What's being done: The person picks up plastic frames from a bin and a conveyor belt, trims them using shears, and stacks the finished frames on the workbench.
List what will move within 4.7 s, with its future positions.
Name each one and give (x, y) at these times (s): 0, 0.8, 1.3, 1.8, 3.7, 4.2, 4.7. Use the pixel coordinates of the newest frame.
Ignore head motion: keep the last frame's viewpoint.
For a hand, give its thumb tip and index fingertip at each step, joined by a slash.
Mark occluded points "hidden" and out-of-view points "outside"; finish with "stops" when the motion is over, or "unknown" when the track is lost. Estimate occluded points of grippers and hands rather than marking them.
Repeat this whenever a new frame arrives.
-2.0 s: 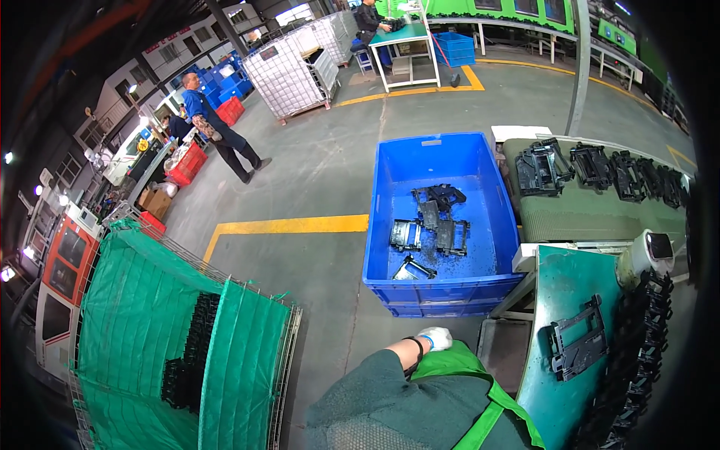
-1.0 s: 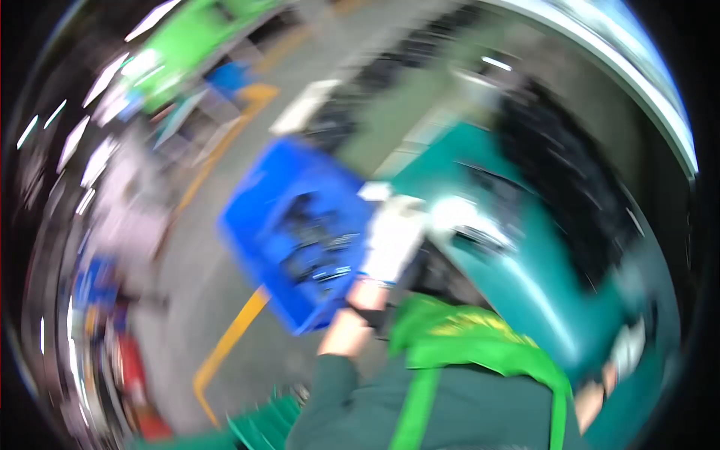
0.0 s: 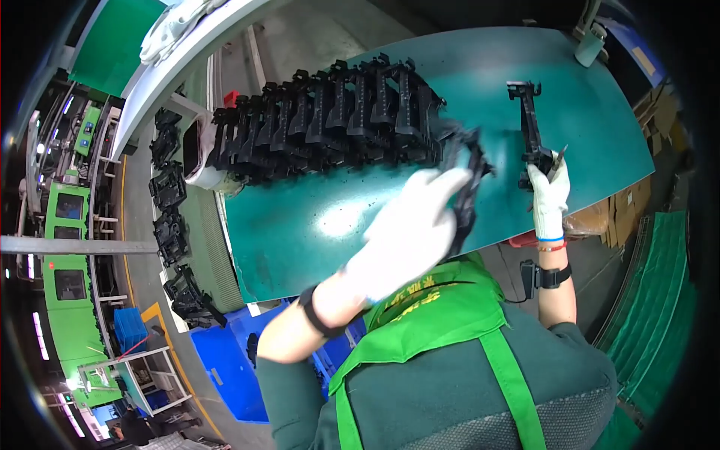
metal shears: (557, 164) (549, 139) (543, 123) (515, 164) hidden hidden (423, 243)
black plastic frame: (467, 186) (440, 126) (444, 115) stops
black plastic frame: (531, 135) (470, 115) stops
black plastic frame: (198, 306) (198, 306) (207, 315) (199, 322) (372, 200) (352, 227) (365, 228)
black plastic frame: (186, 289) (186, 289) (186, 289) (186, 289) (267, 238) (260, 244) (260, 244)
left hand: (437, 212)/(454, 173) (390, 163)/(384, 152) (207, 315)/(210, 317) (218, 317)/(212, 322) (280, 205)/(276, 213) (334, 233)/(327, 241) (334, 233)/(327, 211)
right hand: (530, 165)/(541, 149) (490, 151)/(493, 126) (517, 124)/(524, 107) (496, 159)/(502, 142) (407, 187)/(404, 185) (395, 266)/(391, 259) (423, 261)/(424, 239)

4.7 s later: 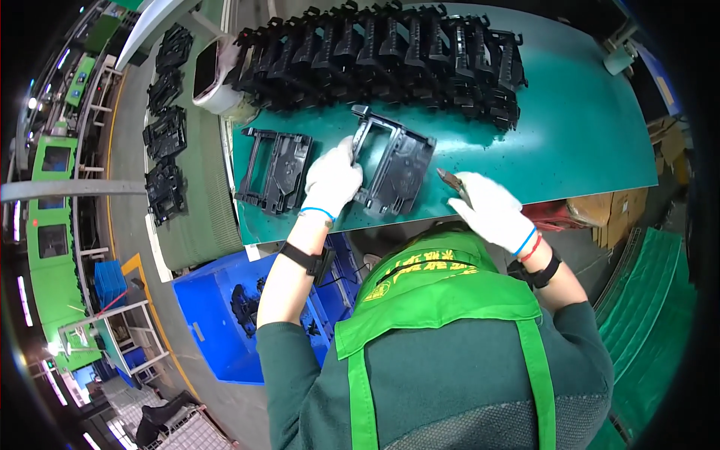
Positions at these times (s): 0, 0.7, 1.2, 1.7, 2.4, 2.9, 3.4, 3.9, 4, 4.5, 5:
metal shears: (453, 183) (443, 143) (454, 138) (417, 159) (451, 138) (415, 206) (528, 204) (601, 205) (599, 204) (548, 126) (536, 109)
black plastic frame: (390, 163) (392, 192) (399, 179) (316, 168) (360, 173) (412, 164) (483, 174) (587, 172) (589, 169) (537, 89) (529, 80)
black plastic frame: (276, 170) (276, 170) (276, 170) (276, 170) (276, 170) (276, 170) (297, 168) (554, 126) (552, 107) (511, 76) (504, 66)
left hand: (356, 165)/(350, 142) (360, 171)/(383, 145) (357, 181)/(379, 153) (298, 197)/(300, 187) (331, 192)/(334, 184) (346, 175)/(345, 169) (277, 178)/(272, 147) (553, 125)/(559, 107) (559, 105)/(560, 92) (519, 69)/(513, 54) (498, 106)/(491, 73)
right hand: (452, 202)/(454, 180) (471, 154)/(446, 131) (481, 160)/(457, 143) (418, 175)/(416, 139) (434, 158)/(434, 130) (430, 214)/(414, 195) (504, 235)/(500, 213) (573, 206)/(584, 192) (575, 201)/(586, 186) (532, 132)/(538, 116) (525, 119)/(529, 102)

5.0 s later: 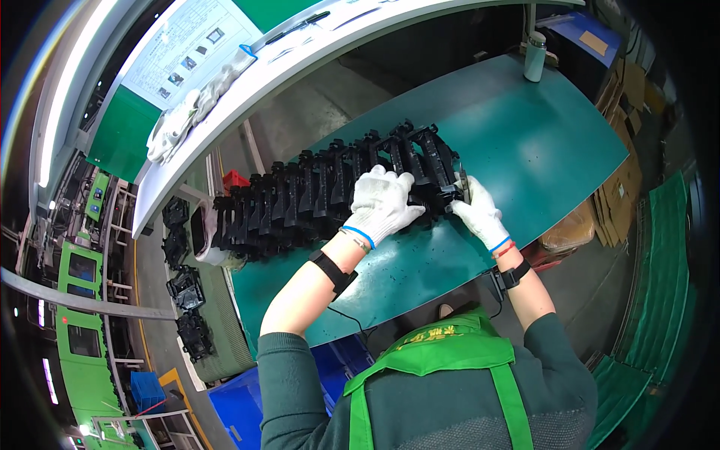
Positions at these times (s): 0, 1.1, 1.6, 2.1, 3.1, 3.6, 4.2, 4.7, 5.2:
metal shears: (464, 186) (461, 187) (415, 256) (360, 324) (348, 360) (324, 314) (434, 257) (343, 293) (327, 296)
black plastic frame: (195, 335) (195, 335) (195, 335) (195, 335) (184, 358) (215, 351) (296, 318) stops
black plastic frame: hidden hidden hidden (206, 346) (206, 340) (268, 332) (392, 270) (390, 263) (390, 263)
left hand: (415, 212)/(402, 183) (419, 193)/(419, 179) (323, 277)/(305, 256) (217, 354)/(216, 362) (196, 351)/(199, 345) (242, 360)/(246, 351) (301, 334)/(301, 319) (289, 326)/(281, 320) (292, 324)/(285, 317)
right hand: (454, 202)/(457, 182) (453, 203)/(457, 181) (463, 206)/(470, 180) (356, 334)/(358, 327) (340, 363)/(345, 358) (317, 327)/(323, 317) (419, 263)/(420, 258) (358, 301)/(350, 284) (335, 287)/(329, 282)

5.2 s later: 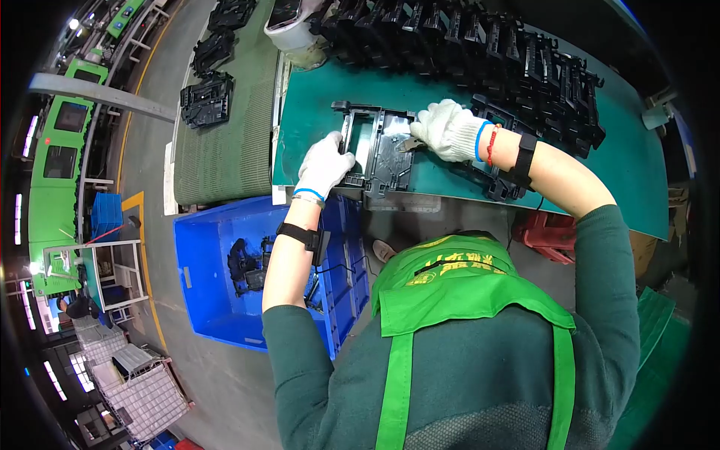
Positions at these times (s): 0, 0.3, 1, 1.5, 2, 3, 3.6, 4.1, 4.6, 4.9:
metal shears: (414, 143) (410, 116) (376, 94) (388, 104) (403, 90) (427, 138) hidden hidden hidden hidden
black plastic frame: (376, 150) (369, 144) (348, 121) (354, 123) (359, 121) (361, 148) (457, 167) (621, 161) (576, 114) (585, 110)
black plastic frame: (497, 152) (497, 152) (497, 152) (497, 152) (497, 152) (497, 152) (508, 174) (618, 212) (594, 133) (593, 134)
left hand: (347, 156)/(338, 146) (343, 149)/(346, 143) (359, 142)/(345, 122) (365, 147)/(353, 125) (372, 145)/(358, 123) (402, 160)/(386, 133) (462, 196)/(460, 137) (628, 166)/(630, 157) (599, 128)/(594, 119) (590, 143)/(588, 126)
right hand: (431, 137)/(425, 128) (431, 132)/(430, 123) (391, 113)/(396, 94) (402, 120)/(407, 102) (397, 115)/(406, 107) (419, 155)/(419, 156) (519, 225)/(522, 210) (602, 234)/(612, 232) (590, 169)/(600, 157) (596, 174)/(605, 157)

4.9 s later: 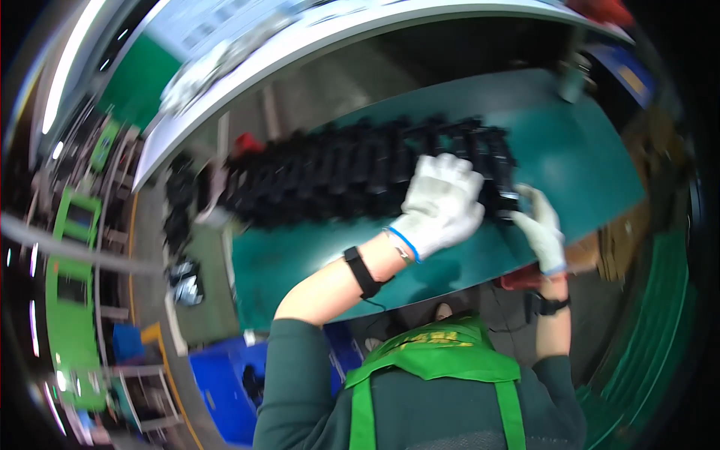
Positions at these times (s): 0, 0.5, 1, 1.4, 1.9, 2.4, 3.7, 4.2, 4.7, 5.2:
metal shears: hidden hidden (290, 299) (291, 302) (291, 303) (284, 299) (391, 274) (364, 255) (360, 258) (362, 238)
black plastic frame: (467, 163) (482, 171) stops
black plastic frame: (186, 282) (186, 282) (186, 282) (184, 285) (179, 286) (194, 300) (341, 281) (329, 301) (324, 304) (307, 295)
black plastic frame: hidden hidden (184, 297) (184, 297) (185, 294) (195, 315) (251, 289) stops
left hand: (473, 205)/(467, 186) (328, 307)/(327, 303) (220, 299)/(210, 294) (211, 282)/(205, 280) (196, 276)/(190, 273) (202, 282)/(193, 280) (314, 274)/(296, 257) (306, 285)/(317, 265) (303, 287)/(320, 268) (291, 294)/(291, 275)
right hand: (515, 214)/(520, 187) (392, 288)/(391, 271) (297, 309)/(288, 296) (300, 304)/(287, 295) (302, 306)/(287, 295) (295, 303)/(282, 292) (397, 284)/(390, 261) (383, 267)/(364, 249) (380, 259)/(362, 250) (374, 252)/(358, 237)

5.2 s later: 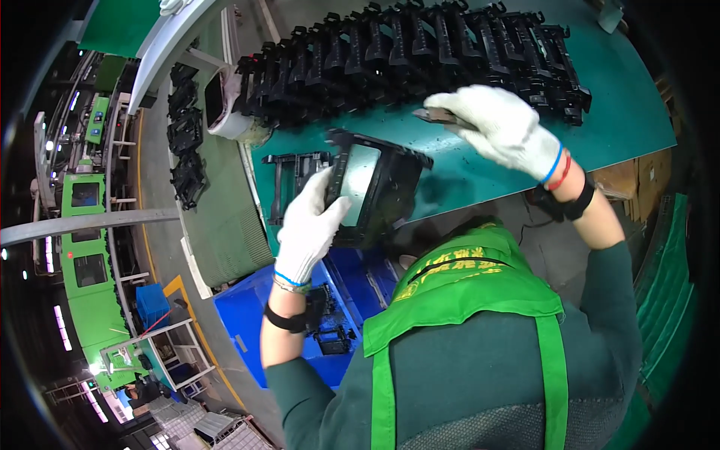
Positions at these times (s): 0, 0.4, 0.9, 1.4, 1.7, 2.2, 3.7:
metal shears: (439, 116) (423, 144) (427, 149) (436, 172) (413, 207) (451, 202) hidden
black plastic frame: (375, 188) (336, 166) (351, 162) (395, 167) (417, 167) (426, 170) (573, 73)
black plastic frame: (296, 187) (296, 187) (296, 187) (296, 187) (296, 187) (306, 186) (586, 52)
left hand: (347, 193)/(343, 171) (316, 195)/(319, 179) (339, 195)/(333, 178) (379, 173)/(384, 176) (390, 183)/(393, 179) (292, 194)/(275, 168) (594, 97)/(578, 91)
right hand: (454, 133)/(434, 115) (427, 156)/(418, 131) (428, 157)/(420, 130) (442, 185)/(432, 157) (437, 212)/(418, 200) (467, 217)/(449, 201) (588, 119)/(593, 97)

